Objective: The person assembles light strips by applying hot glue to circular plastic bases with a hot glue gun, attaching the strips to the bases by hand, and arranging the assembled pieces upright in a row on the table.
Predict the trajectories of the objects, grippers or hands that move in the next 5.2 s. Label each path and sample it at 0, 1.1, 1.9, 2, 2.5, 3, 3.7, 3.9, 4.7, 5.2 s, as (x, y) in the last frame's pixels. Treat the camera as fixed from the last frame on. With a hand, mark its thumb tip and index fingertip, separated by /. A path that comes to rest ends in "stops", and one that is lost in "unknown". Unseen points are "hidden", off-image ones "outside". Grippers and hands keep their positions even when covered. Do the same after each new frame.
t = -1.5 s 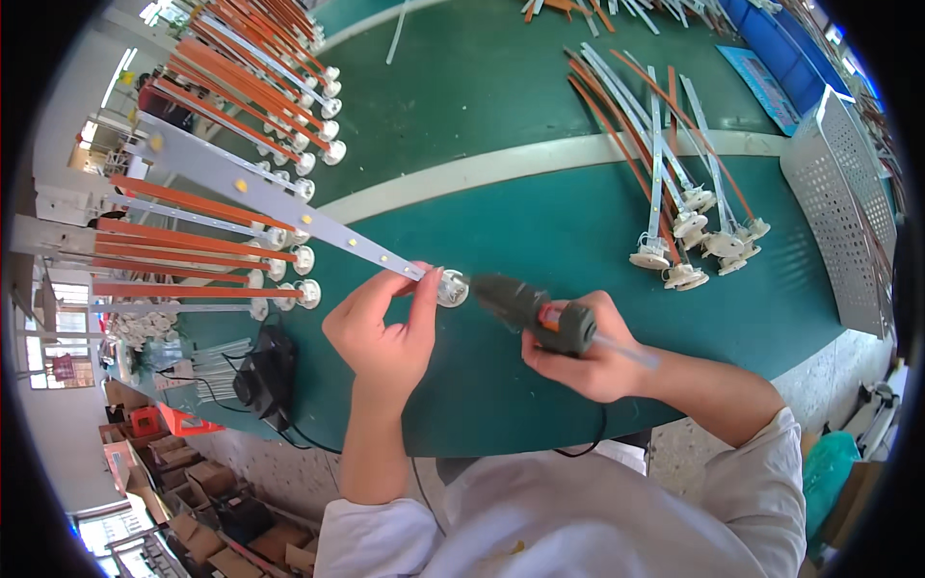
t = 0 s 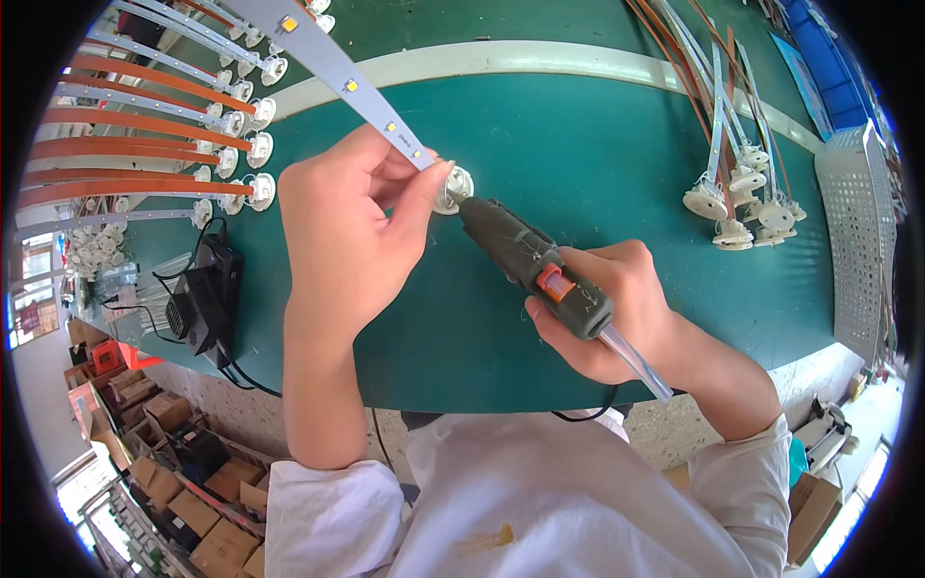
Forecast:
dark gray hot glue gun: (538, 269) (545, 261) (551, 241) (558, 241) (548, 250) (555, 254) (553, 251) (558, 247) (549, 257) (549, 246)
orange-backed LED strip with round base: (354, 90) (336, 52) (227, 57) (267, 26) (377, 86) (377, 93) (364, 68) (349, 65) outside outside
left hand: (440, 165)/(427, 163) (445, 167)/(440, 152) (426, 145)/(420, 128) (443, 151)/(437, 137) (455, 162)/(444, 146) (454, 159)/(444, 145) (462, 156)/(449, 147) (458, 157)/(446, 148) (454, 152)/(442, 142) (286, 42)/(279, 47)
right hand: (548, 305)/(560, 292) (553, 299)/(573, 293) (560, 298)/(569, 290) (563, 297)/(570, 290) (552, 299)/(575, 295) (559, 300)/(582, 299) (556, 295)/(579, 298) (562, 295)/(584, 298) (568, 314)/(569, 299) (571, 317)/(560, 289)

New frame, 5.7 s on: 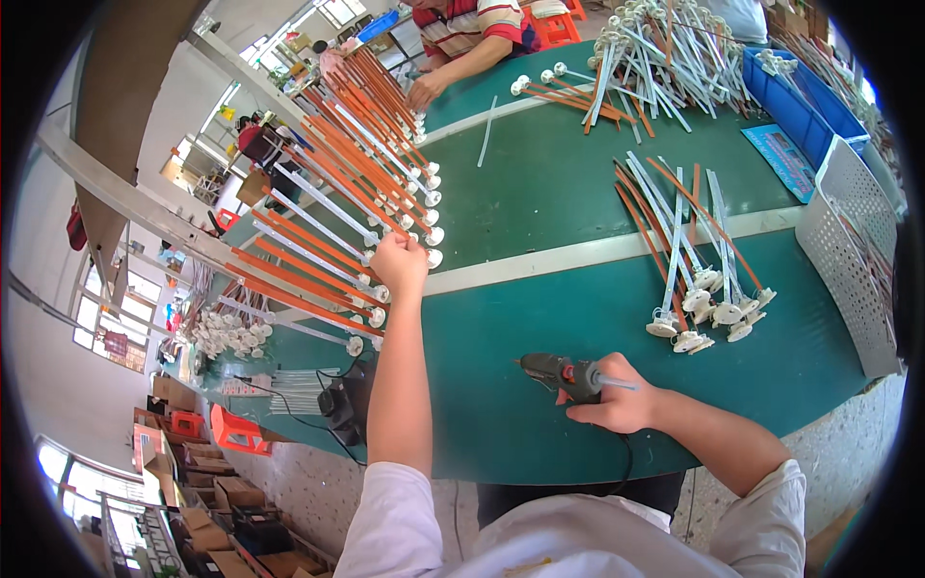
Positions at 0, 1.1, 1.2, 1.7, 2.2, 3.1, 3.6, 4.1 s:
orange-backed LED strip with round base: (676, 246) (668, 247) (657, 250) (446, 205) (440, 259) (468, 270) stops
left hand: (418, 238)/(413, 243) (663, 286)/(651, 278) (648, 284)/(640, 272) (499, 291)/(494, 282) (522, 319)/(514, 327) stops
right hand: (577, 414)/(573, 399) (565, 409)/(565, 396) (564, 413)/(564, 400) (573, 417)/(568, 403) (585, 410)/(584, 396) (577, 397)/(583, 391) stops

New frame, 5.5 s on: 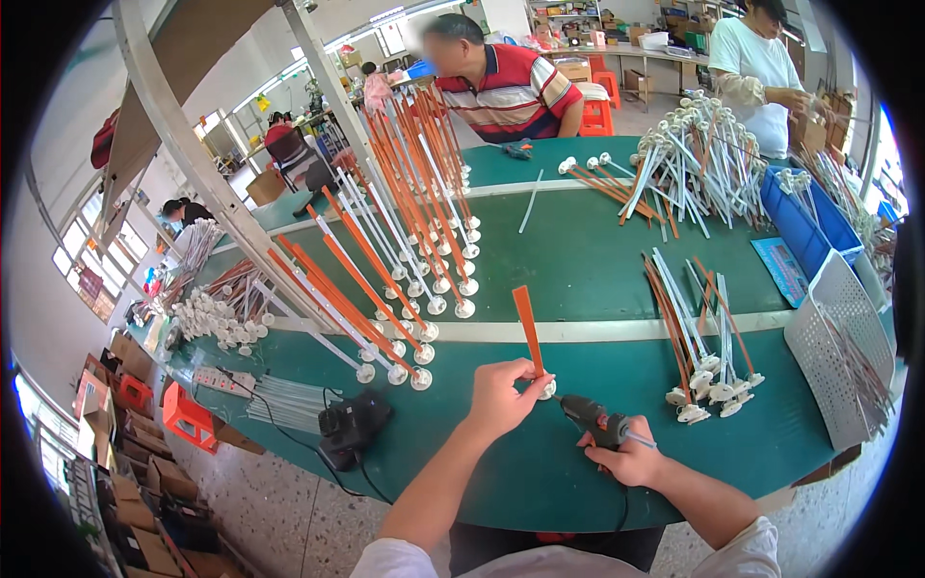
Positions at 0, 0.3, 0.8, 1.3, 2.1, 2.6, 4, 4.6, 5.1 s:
dark gray hot glue gun: (594, 420) (595, 419) (596, 417) (597, 419) (585, 433) (571, 439) (573, 432) (578, 430) (618, 388)
orange-backed LED strip with round base: (532, 338) (552, 357) (543, 354) (538, 346) (497, 313) (509, 329) (513, 315) (517, 314) (422, 302)
left hand: (554, 376)/(545, 373) (559, 382)/(545, 384) (560, 384)/(546, 385) (555, 382)/(549, 379) (545, 372)/(535, 374) (545, 382)/(539, 383) (547, 379)/(539, 378) (548, 380)/(541, 378) (485, 335)/(482, 341)
right hand: (592, 451)/(590, 446) (592, 450)/(589, 443) (592, 447)/(591, 441) (593, 447)/(591, 441) (587, 456)/(591, 450) (572, 463)/(583, 454) (573, 455)/(589, 453) (579, 454)/(594, 452) (614, 411)/(609, 409)

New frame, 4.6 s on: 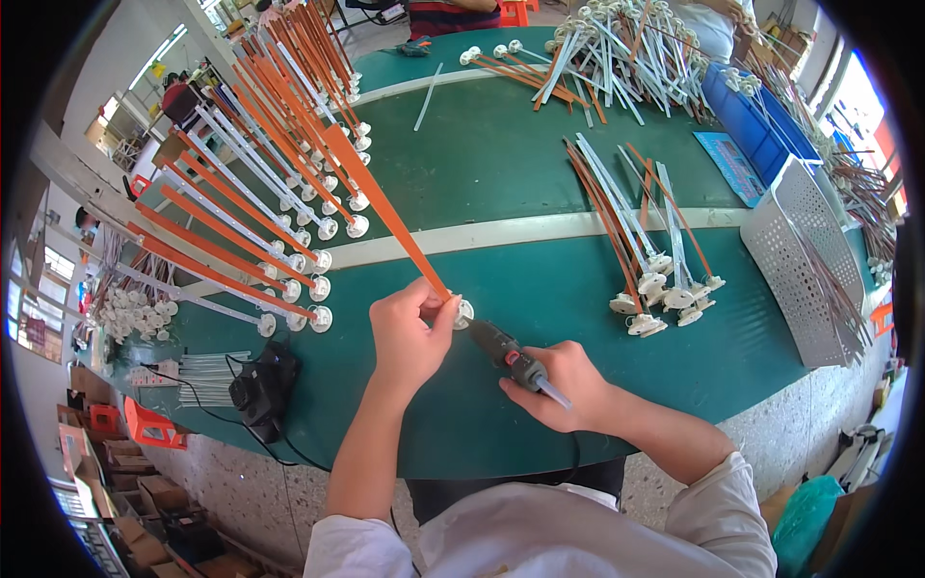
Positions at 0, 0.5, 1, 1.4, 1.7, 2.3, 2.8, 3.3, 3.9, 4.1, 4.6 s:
dark gray hot glue gun: (507, 355) (548, 299) (540, 302) (534, 306) (539, 305) (537, 306) (526, 304) (522, 318) (520, 315) (519, 316) (586, 272)
orange-backed LED strip with round base: (396, 225) (290, 233) (270, 187) (260, 196) (262, 184) stops
orange-backed LED strip with round base: (611, 234) (611, 234) (611, 234) (611, 234) (611, 234) (611, 234) (611, 234) (601, 228) (618, 186) (632, 174) (339, 169)
left hand: (461, 298)/(450, 297) (378, 256)/(376, 263) (341, 235)/(338, 243) (331, 257)/(321, 260) outside/(645, 568) outside/(751, 551) (589, 225)/(576, 223) (603, 240)/(616, 226) (628, 210)/(617, 184) (640, 209)/(637, 196) (413, 242)/(403, 230)
right hand: (513, 384)/(531, 380) (547, 328)/(541, 325) (536, 335)/(532, 331) (531, 338)/(520, 324) (539, 336)/(530, 331) (538, 338)/(522, 319) (524, 339)/(516, 325) (520, 358)/(515, 336) (521, 352)/(519, 334) (521, 354)/(517, 337) (564, 288)/(564, 288)

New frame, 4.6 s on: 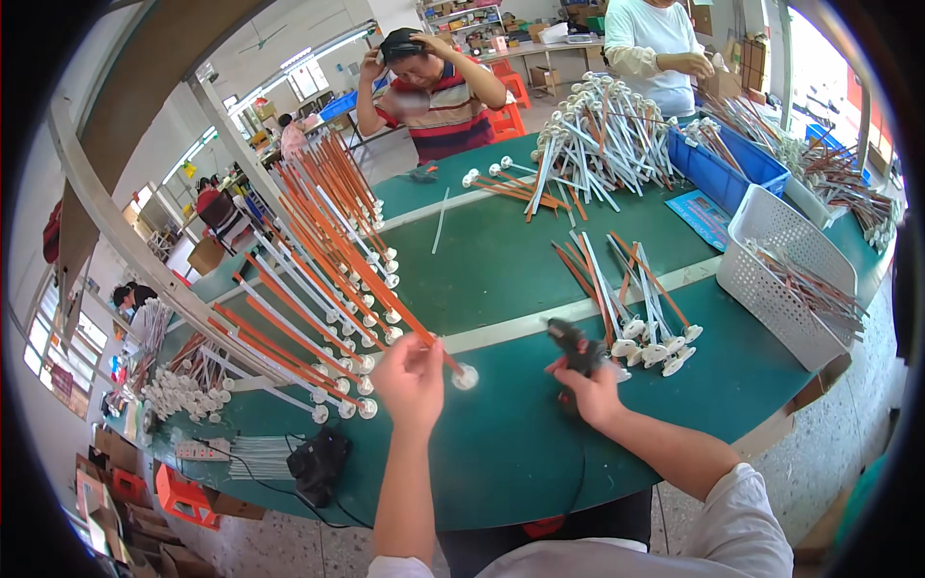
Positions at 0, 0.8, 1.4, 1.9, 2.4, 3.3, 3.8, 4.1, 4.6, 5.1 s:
dark gray hot glue gun: (578, 351) (556, 382) (547, 393) (549, 389) (549, 390) (545, 393) (548, 391) (552, 390) (550, 392) (536, 415)
orange-backed LED strip with round base: (383, 293) (443, 340) (439, 334) (453, 331) (445, 336) (437, 343) (451, 338) (453, 334) (453, 334) (404, 340)
left hand: (440, 344)/(432, 335) (483, 377)/(477, 373) (484, 373)/(478, 371) (485, 372)/(478, 369) (485, 372)/(479, 371) (484, 378)/(481, 374) (485, 375)/(480, 373) (486, 375)/(481, 372) (486, 377)/(481, 373) (464, 365)/(461, 365)
right hand: (562, 367)/(563, 367) (545, 413)/(547, 409) (542, 425)/(545, 418) (545, 421)/(546, 415) (543, 420)/(543, 414) (541, 422)/(543, 417) (542, 421)/(544, 415) (544, 420)/(545, 415) (544, 421)/(544, 415) (537, 444)/(538, 432)

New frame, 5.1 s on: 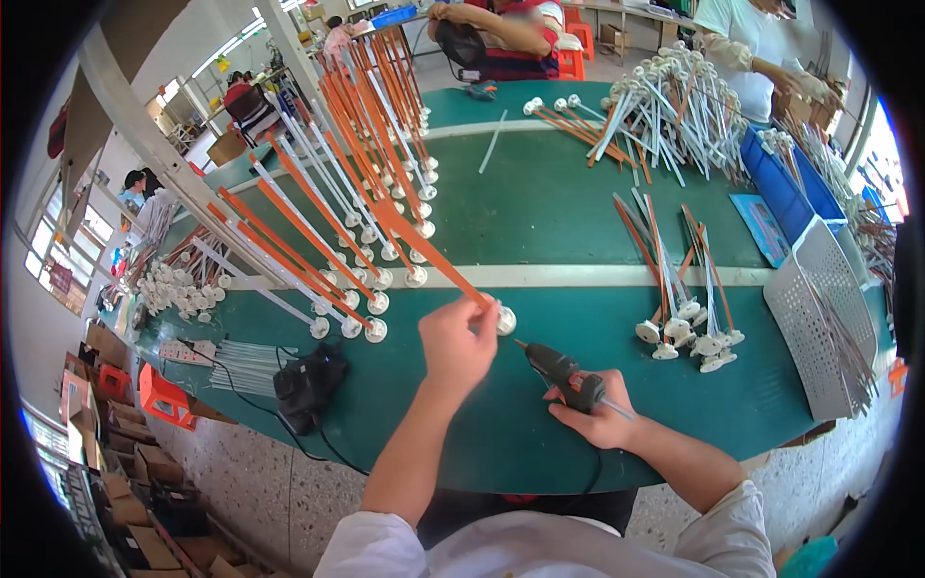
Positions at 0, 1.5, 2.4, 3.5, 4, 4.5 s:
orange-backed LED strip with round base: (438, 260) (484, 262) hidden (490, 251) (446, 248) (482, 242)
left hand: (499, 303)/(496, 301) (516, 314)/(512, 312) unknown

